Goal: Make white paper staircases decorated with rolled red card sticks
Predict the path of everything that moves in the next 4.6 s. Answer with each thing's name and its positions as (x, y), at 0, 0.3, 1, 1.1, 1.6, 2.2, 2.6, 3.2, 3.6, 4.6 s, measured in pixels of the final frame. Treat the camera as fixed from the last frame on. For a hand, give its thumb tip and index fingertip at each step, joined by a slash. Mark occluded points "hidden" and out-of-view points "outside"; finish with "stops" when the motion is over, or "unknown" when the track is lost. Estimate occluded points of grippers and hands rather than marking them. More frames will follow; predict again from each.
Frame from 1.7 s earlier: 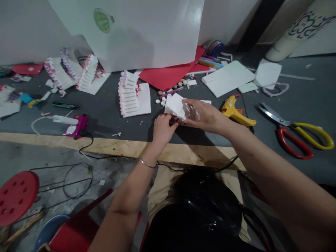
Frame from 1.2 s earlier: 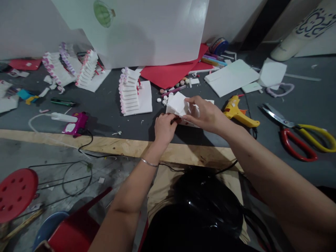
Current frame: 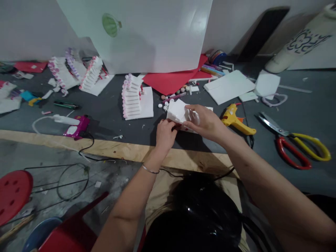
right hand: (184, 123)/(184, 110) (183, 122)/(184, 108) (182, 123)/(182, 107) (182, 124)/(182, 108) (184, 125)/(184, 109) (187, 126)/(184, 108) (187, 126)/(184, 109) (187, 124)/(185, 107) (182, 122)/(185, 100) (183, 121)/(183, 104)

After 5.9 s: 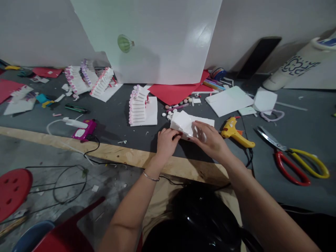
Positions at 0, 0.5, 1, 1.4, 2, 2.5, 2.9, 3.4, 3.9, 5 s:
right hand: (192, 137)/(191, 124) (192, 137)/(191, 124) (194, 138)/(194, 123) (191, 138)/(190, 125) (191, 137)/(179, 128) (191, 137)/(179, 128) (190, 136)/(180, 127) (191, 134)/(183, 124) (246, 115)/(236, 113) (209, 81)/(209, 81)

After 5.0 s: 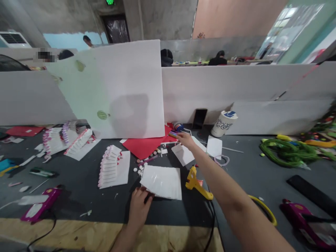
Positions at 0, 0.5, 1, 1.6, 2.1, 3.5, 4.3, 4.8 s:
red card sheet: hidden hidden hidden hidden (171, 139) (171, 120) (172, 108) (193, 132)
red card sheet with cut edge: (145, 146) (166, 138) (164, 140) (146, 148) (151, 147) stops
large white and green board with balloon prints: (117, 91) (117, 91) (123, 91) (111, 95) stops
left hand: (149, 195)/(153, 193) (148, 197)/(152, 194) (145, 199)/(149, 195) (131, 161)/(134, 155) (145, 163)/(149, 159) (139, 181)/(144, 176) (136, 178)/(140, 173) (132, 180)/(137, 176)
right hand: (174, 138)/(176, 137) (180, 127)/(182, 127) (167, 132)/(170, 129) (150, 135)/(151, 133) (168, 127)/(170, 124) (176, 113)/(175, 114) (184, 96)/(182, 97) unknown

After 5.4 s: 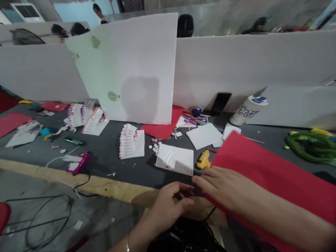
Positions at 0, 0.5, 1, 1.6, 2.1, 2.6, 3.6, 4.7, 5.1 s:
red card sheet: (268, 182) (222, 193) (221, 196) (222, 196) (223, 196) (224, 193) (224, 180) (238, 166) (214, 159)
left hand: (192, 202)/(192, 193) (181, 213)/(181, 218) (189, 221)/(189, 224) (182, 221)/(190, 217) (190, 221)/(192, 220) (192, 219)/(194, 212) (199, 213)/(199, 213) (188, 175)/(186, 163) (197, 179)/(198, 172)
right hand: (202, 186)/(199, 187) (183, 216)/(171, 210) (204, 223)/(197, 219) (205, 228)/(194, 220) (206, 227)/(197, 219) (208, 225)/(199, 217) (215, 215)/(206, 208) (236, 183)/(236, 182) (216, 185)/(213, 185)

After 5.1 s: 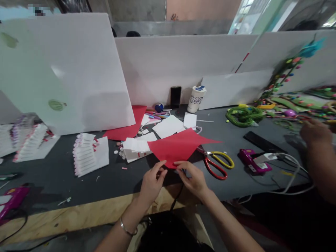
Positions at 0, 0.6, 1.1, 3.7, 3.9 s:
red card sheet: (177, 147) (164, 136) (169, 157) (206, 190) (198, 185)
left hand: (164, 172)/(166, 164) (179, 172)/(177, 152) (175, 195)/(171, 176) (147, 207)/(150, 196) (148, 197)/(149, 183)
right hand: (180, 170)/(177, 171) (190, 167)/(188, 168) (191, 191)/(192, 191) unknown

